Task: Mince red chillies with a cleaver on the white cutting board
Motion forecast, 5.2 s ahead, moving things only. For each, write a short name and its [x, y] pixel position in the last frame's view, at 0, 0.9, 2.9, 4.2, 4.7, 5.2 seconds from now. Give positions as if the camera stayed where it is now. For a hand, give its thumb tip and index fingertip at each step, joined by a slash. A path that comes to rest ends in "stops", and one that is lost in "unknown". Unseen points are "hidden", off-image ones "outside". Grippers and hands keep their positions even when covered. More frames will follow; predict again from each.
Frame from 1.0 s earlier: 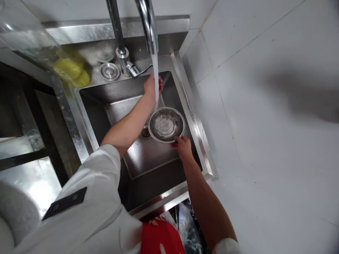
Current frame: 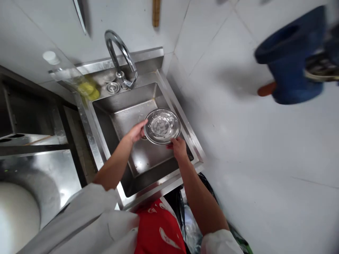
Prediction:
small steel bowl: [162, 126] outside hidden hidden hidden hidden
left hand: [148, 119]/[150, 121] outside unknown
right hand: [170, 138]/[170, 139] outside outside unknown

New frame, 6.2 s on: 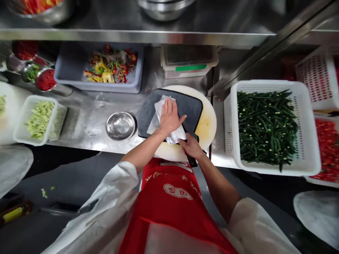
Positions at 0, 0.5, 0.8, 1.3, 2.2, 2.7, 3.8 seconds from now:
black-handled cleaver: [174, 127] [177, 131] [175, 110] [180, 123] [183, 132] [175, 95] [178, 114]
left hand: [184, 119]/[175, 103] [186, 119]/[178, 100] [186, 112]/[178, 95] [188, 112]/[179, 94] [190, 113]/[179, 96] [188, 106]/[179, 89] [188, 110]/[177, 94]
right hand: [177, 144]/[183, 145] [183, 140]/[189, 142] [184, 133]/[189, 135] [186, 131]/[190, 131] [187, 132]/[192, 133] [186, 126]/[189, 127] [188, 129]/[191, 129]

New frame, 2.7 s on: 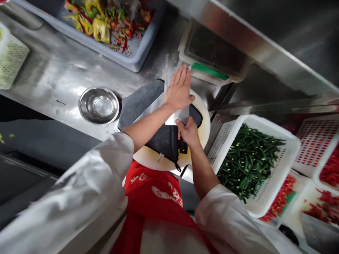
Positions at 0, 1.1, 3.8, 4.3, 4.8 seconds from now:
black-handled cleaver: [177, 102] [171, 125] [176, 87] [167, 137] [176, 104]
left hand: [185, 121]/[185, 97] [184, 124]/[180, 101] [188, 104]/[186, 81] [183, 121]/[182, 98] [188, 108]/[186, 85]
right hand: [174, 142]/[176, 143] [174, 147]/[178, 146] [175, 125]/[176, 124] unknown

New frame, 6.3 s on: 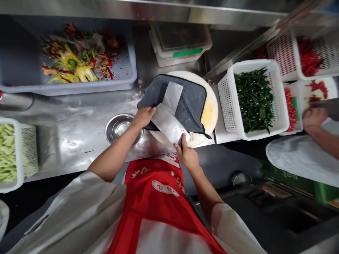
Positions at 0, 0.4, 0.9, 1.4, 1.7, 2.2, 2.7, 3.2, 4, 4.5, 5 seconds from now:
black-handled cleaver: [169, 126] [168, 123] [165, 128] [162, 136] [162, 135] [167, 112] [162, 138] [165, 119] [161, 125] [163, 116] [176, 113]
left hand: [155, 111]/[152, 120] [155, 107]/[152, 114] [154, 109]/[149, 115] [152, 107]/[148, 113] [153, 108]/[148, 113] [155, 99]/[148, 103] [154, 106]/[146, 110] [155, 100]/[146, 104] [152, 96]/[144, 101] [151, 96]/[143, 101] [142, 76]/[143, 89]
right hand: [176, 149]/[184, 137] [172, 147]/[181, 137] [170, 148]/[179, 136] [169, 147]/[177, 135] [167, 149]/[177, 136] [167, 142]/[178, 130] [166, 147]/[174, 135] [166, 143]/[176, 131] [165, 137]/[174, 125] [165, 137]/[174, 125] [179, 138]/[177, 127]

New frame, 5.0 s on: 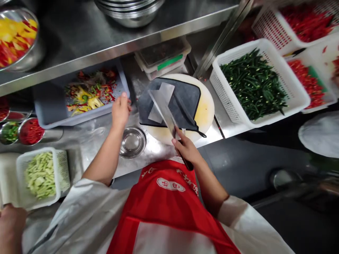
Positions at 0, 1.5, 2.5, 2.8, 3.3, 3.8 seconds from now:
black-handled cleaver: [166, 116] [176, 124] [194, 119] [202, 126] [182, 111] [170, 138]
rectangular grey whetstone: [161, 102] [161, 102] [164, 102] [164, 103] [166, 118] [171, 120]
dark grey cloth: [172, 104] [172, 104] [163, 105] [169, 105] [171, 115] [176, 116]
left hand: [130, 93]/[134, 103] [160, 141]/[156, 141] [155, 114]/[150, 108] [165, 123]/[152, 110] [179, 137]/[163, 131] [144, 133]/[143, 139]
right hand: [172, 138]/[172, 129] [191, 168]/[193, 177] [197, 159]/[200, 161] [201, 157]/[206, 158] [198, 142]/[190, 132] [192, 151]/[183, 137]

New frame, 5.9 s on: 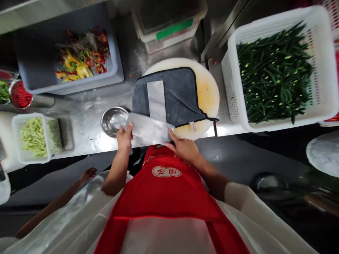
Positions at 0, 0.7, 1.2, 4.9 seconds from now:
black-handled cleaver: [150, 130] [145, 115] [148, 129] [150, 134]
left hand: [130, 116]/[127, 123] [127, 124]/[124, 133] [128, 126]/[126, 136] [126, 121]/[124, 131]
right hand: [166, 138]/[169, 122] [167, 128]/[166, 116] [168, 130]/[165, 118] [164, 130]/[163, 117]

